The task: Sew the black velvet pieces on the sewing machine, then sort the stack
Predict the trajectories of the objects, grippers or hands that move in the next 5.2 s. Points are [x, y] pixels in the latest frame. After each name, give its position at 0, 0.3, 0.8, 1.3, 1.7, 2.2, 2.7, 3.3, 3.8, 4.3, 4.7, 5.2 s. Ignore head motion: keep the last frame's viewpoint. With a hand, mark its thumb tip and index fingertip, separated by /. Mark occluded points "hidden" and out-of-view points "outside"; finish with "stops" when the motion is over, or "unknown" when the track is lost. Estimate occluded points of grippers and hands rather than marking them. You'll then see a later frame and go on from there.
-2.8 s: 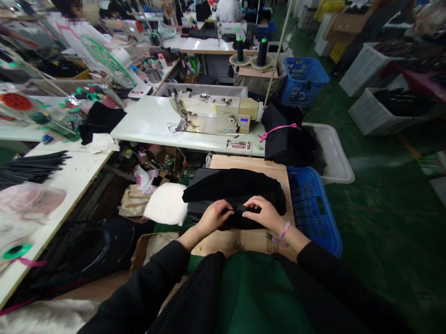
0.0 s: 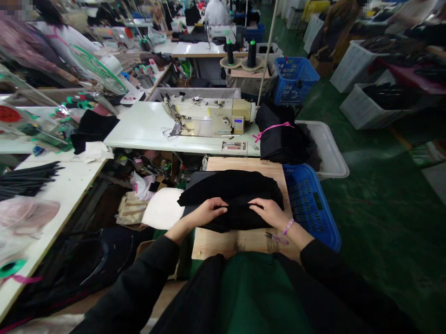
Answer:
left hand: [227, 210]/[228, 211] [225, 204]/[225, 206] [225, 197]/[220, 198] [231, 196]/[229, 199] [231, 205]/[230, 206] [222, 184]/[220, 188] [234, 213]/[234, 203] [211, 216]/[219, 211] [195, 188]/[200, 177] [201, 203]/[195, 201] [197, 207]/[194, 202] [186, 204]/[186, 197]
right hand: [250, 207]/[246, 206] [252, 202]/[248, 202] [259, 192]/[257, 192] [246, 198]/[242, 193] [236, 202]/[236, 206] [236, 223]/[236, 226] [239, 213]/[234, 212] [251, 209]/[248, 212] [254, 183]/[250, 178] [248, 215]/[246, 218] [247, 215]/[247, 218] [250, 205]/[246, 207]

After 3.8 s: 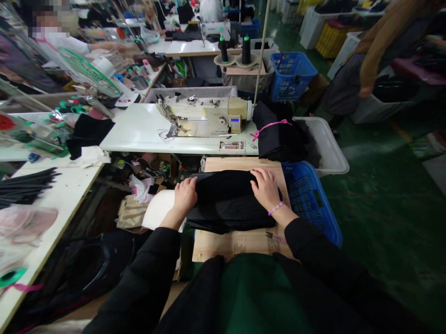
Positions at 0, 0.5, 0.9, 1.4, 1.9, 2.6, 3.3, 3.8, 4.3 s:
left hand: [192, 189]/[198, 178] [199, 204]/[193, 202] [196, 208]/[192, 203] [184, 206]/[184, 199] [233, 212]/[233, 208] [233, 202]/[233, 206] [224, 193]/[227, 193] [226, 182]/[229, 181] [226, 187]/[228, 188]
right hand: [253, 183]/[248, 177] [248, 215]/[246, 217] [247, 215]/[246, 218] [249, 205]/[246, 206] [249, 203]/[244, 203] [249, 208]/[244, 208] [258, 195]/[251, 195] [238, 209]/[234, 202] [256, 216]/[254, 216]

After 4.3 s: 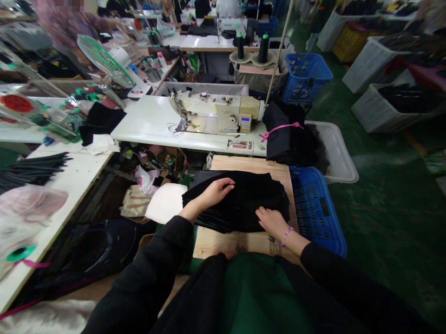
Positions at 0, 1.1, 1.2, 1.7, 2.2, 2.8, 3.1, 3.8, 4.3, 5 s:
left hand: [233, 186]/[235, 187] [232, 195]/[241, 197] [236, 199]/[242, 198] [236, 188]/[237, 184] [240, 217]/[241, 215] [235, 221]/[239, 221] [237, 221]/[239, 223] [237, 213]/[238, 216] [236, 211]/[241, 211] [231, 189]/[231, 185]
right hand: [260, 218]/[258, 218] [255, 214]/[257, 217] [256, 212]/[256, 214] [252, 217]/[252, 214] [252, 213]/[250, 216] [258, 221]/[251, 222] [259, 223]/[255, 227] [250, 217]/[251, 219] [254, 218]/[252, 221] [263, 216]/[260, 210]

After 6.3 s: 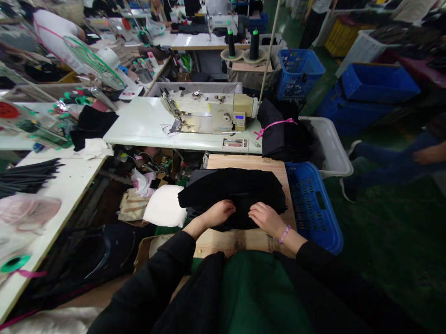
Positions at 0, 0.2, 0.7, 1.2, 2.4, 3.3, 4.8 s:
small batch of black velvet pieces: [233, 187] [233, 188] [233, 187] [233, 188] [221, 189] [224, 198] hidden
left hand: [235, 210]/[236, 216] [232, 201]/[234, 206] [237, 212]/[239, 215] [235, 210]/[237, 216] [238, 206]/[237, 206] [230, 205]/[236, 200] [224, 199]/[230, 202]
right hand: [249, 215]/[248, 217] [251, 216]/[249, 219] [251, 210]/[250, 212] [245, 213]/[241, 214] [248, 193]/[239, 179] [218, 182]/[212, 174] unknown

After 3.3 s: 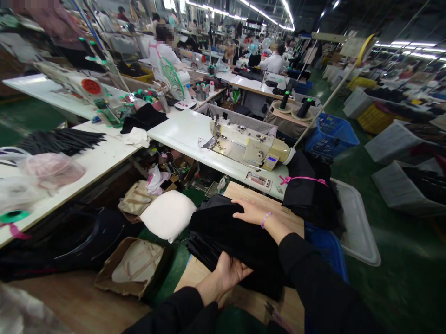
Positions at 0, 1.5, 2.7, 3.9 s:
small batch of black velvet pieces: [236, 234] hidden [267, 184] [267, 184]
large stack of black velvet pieces: [233, 263] [233, 263] [245, 241] [244, 240]
left hand: [240, 246]/[247, 242] [235, 235]/[240, 242] [243, 251]/[246, 253] [239, 252]/[246, 259]

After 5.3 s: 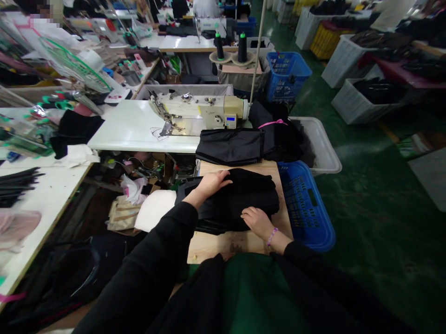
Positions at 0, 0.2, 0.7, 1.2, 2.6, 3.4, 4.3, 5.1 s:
left hand: [229, 183]/[228, 175] [222, 184]/[224, 174] [227, 207]/[230, 208] [225, 198]/[226, 201] [236, 215]/[238, 208] [222, 185]/[221, 183] [230, 200]/[228, 206] [233, 218]/[240, 209]
right hand: [244, 217]/[241, 219] [245, 218]/[244, 220] [245, 219]/[244, 221] [247, 213]/[244, 210] [251, 206]/[251, 208] [248, 218]/[244, 216] [248, 219]/[244, 221] [252, 207]/[251, 211]

